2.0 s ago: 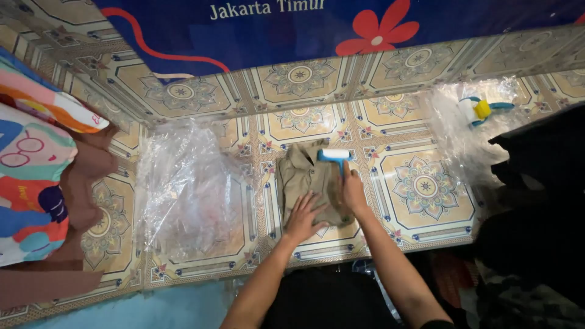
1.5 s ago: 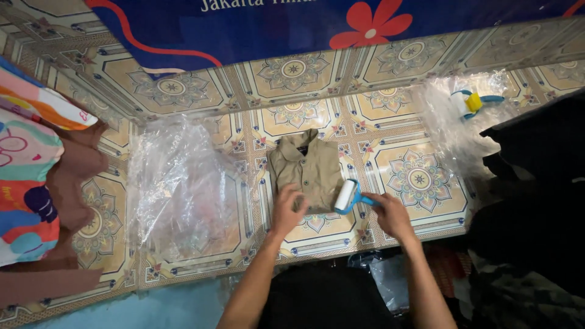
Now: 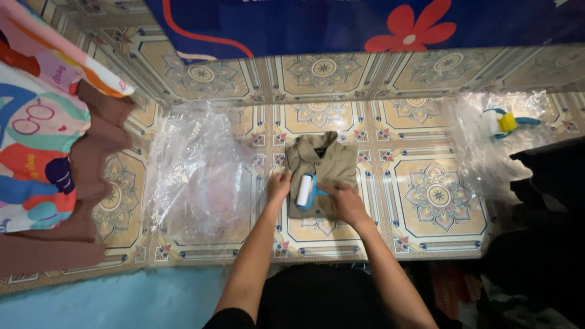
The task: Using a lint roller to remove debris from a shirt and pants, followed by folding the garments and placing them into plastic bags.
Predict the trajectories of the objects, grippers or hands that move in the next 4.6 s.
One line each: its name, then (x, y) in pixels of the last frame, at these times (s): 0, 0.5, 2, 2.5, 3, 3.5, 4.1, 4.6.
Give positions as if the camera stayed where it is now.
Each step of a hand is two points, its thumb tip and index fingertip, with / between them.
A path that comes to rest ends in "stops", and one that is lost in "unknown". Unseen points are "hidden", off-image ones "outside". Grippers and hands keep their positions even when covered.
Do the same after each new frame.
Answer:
blue lint roller with white roll: (312, 192) (335, 192) (375, 169) (375, 169) (375, 169) (375, 169) (375, 169) (380, 168)
left hand: (289, 171)/(286, 176) (283, 159)/(283, 166) (299, 149)/(289, 145) (290, 152)/(288, 150) (305, 133)/(295, 131) (302, 132)/(303, 127) (306, 125)/(299, 117) (334, 158)/(331, 146)
right hand: (332, 199)/(318, 189) (358, 196)/(344, 189) (345, 160)/(350, 157) (336, 154)/(336, 153) (327, 132)/(333, 124) (327, 129)/(331, 128) (333, 127)/(340, 118) (356, 156)/(359, 141)

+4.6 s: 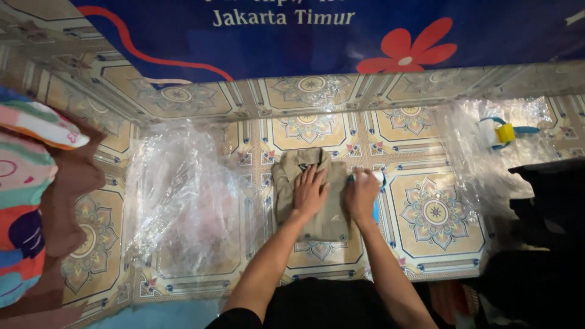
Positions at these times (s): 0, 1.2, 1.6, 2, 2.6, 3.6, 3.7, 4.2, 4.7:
blue lint roller with white roll: (376, 186) (349, 176) (316, 154) (339, 199) (299, 186) (349, 163) (363, 176) (365, 186) (365, 186)
left hand: (327, 184)/(323, 170) (310, 164)/(307, 152) (311, 205)/(314, 195) (286, 210)/(289, 204) (275, 212)/(269, 206) (310, 223)/(304, 204) (308, 226)/(302, 208) (312, 229)/(311, 211) (270, 238)/(255, 223)
right hand: (350, 180)/(353, 165) (351, 193)/(357, 182) (317, 171)/(317, 154) (356, 213)/(344, 201) (313, 195)/(310, 190) (341, 182)/(345, 170) (356, 198)/(360, 182) (318, 224)/(325, 203) (282, 226)/(278, 219)

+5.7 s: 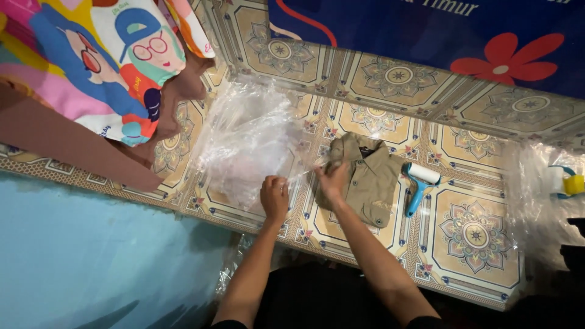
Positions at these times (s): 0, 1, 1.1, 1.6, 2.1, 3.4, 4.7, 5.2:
khaki button-up shirt: (362, 179) (362, 179) (362, 179) (362, 179) (362, 179) (368, 176) (374, 186) (365, 179)
clear plastic bag: (279, 160) (352, 170) (359, 167) (353, 160) (366, 181) (353, 129) (374, 176) (366, 176)
left hand: (287, 185)/(286, 182) (303, 187)/(310, 172) (299, 185)/(305, 164) (292, 165)/(298, 143) (347, 162)/(343, 151) (315, 136)/(317, 125) (369, 148)/(372, 141) (401, 197)/(401, 195)
right hand: (315, 163)/(339, 154) (397, 165)/(414, 163) (398, 171)/(430, 170) (360, 200)/(356, 192) (397, 199)/(413, 187) (378, 181)/(377, 168) (387, 219)/(390, 193) (371, 204)/(375, 203)

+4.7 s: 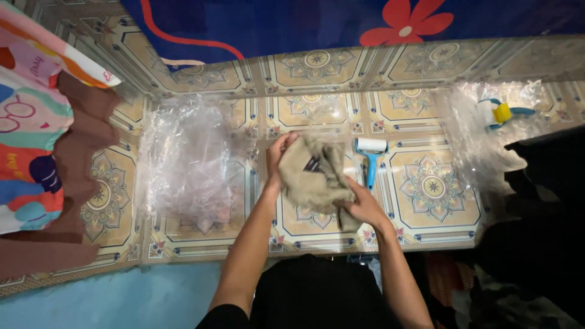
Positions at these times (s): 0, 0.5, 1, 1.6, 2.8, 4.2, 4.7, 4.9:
khaki button-up shirt: (316, 177) (312, 169) (307, 160) (311, 164) (305, 155) (303, 173) (335, 185) (379, 190)
clear plastic bag: (311, 169) (307, 169) (304, 165) (308, 172) (303, 167) (302, 180) (334, 197) (394, 209)
left hand: (296, 143)/(297, 135) (341, 181)/(342, 178) (351, 205)/(354, 203) (301, 198)/(307, 185) (314, 221)/(317, 220) (282, 174)/(266, 173) (305, 178)/(299, 177) (341, 181)/(334, 177)
right hand: (338, 205)/(332, 179) (325, 192)/(330, 189) (316, 189)/(328, 172) (309, 173)/(336, 149) (314, 188)/(300, 168) (325, 173)/(341, 167) (371, 190)/(380, 184) (419, 200)/(426, 189)

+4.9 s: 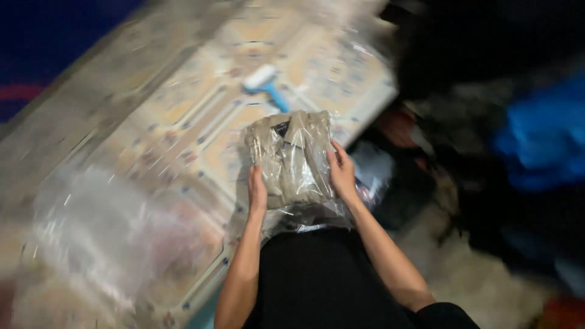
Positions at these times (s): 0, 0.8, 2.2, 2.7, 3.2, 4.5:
khaki button-up shirt: (292, 160) (417, 204) (393, 215) stops
clear plastic bag: (295, 170) (473, 208) (532, 150) stops
black pants: hidden (545, 90) (545, 90) (545, 90) (545, 90) (560, 100)
left hand: (258, 166)/(254, 166) (398, 181)/(398, 179) (430, 132)/(439, 130) (494, 97)/(505, 89) (565, 79)/(575, 73) outside
right hand: (328, 154)/(331, 142) (459, 223)/(460, 218) (464, 144)/(466, 134) (529, 115)/(557, 101) (584, 88)/outside (579, 122)/(575, 118)

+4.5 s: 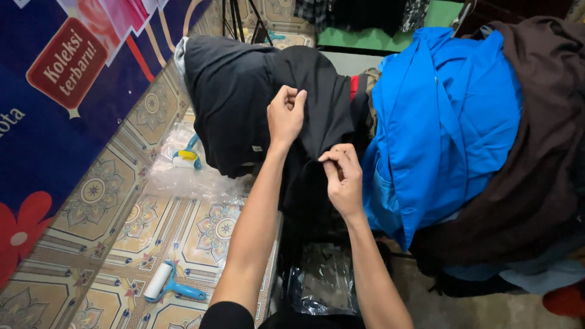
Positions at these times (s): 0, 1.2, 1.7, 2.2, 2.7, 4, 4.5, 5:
blue lint roller with white roll: (168, 284) (168, 284) (168, 284) (168, 284) (155, 300) (149, 286) stops
black pants: (313, 119) (207, 205) (162, 301) outside outside outside outside outside
left hand: (303, 93)/(301, 97) (190, 239)/(157, 236) outside outside outside outside outside outside
right hand: (325, 158)/(318, 161) (223, 281)/(236, 223) (198, 306)/(183, 277) outside (164, 323)/(150, 317) outside outside outside

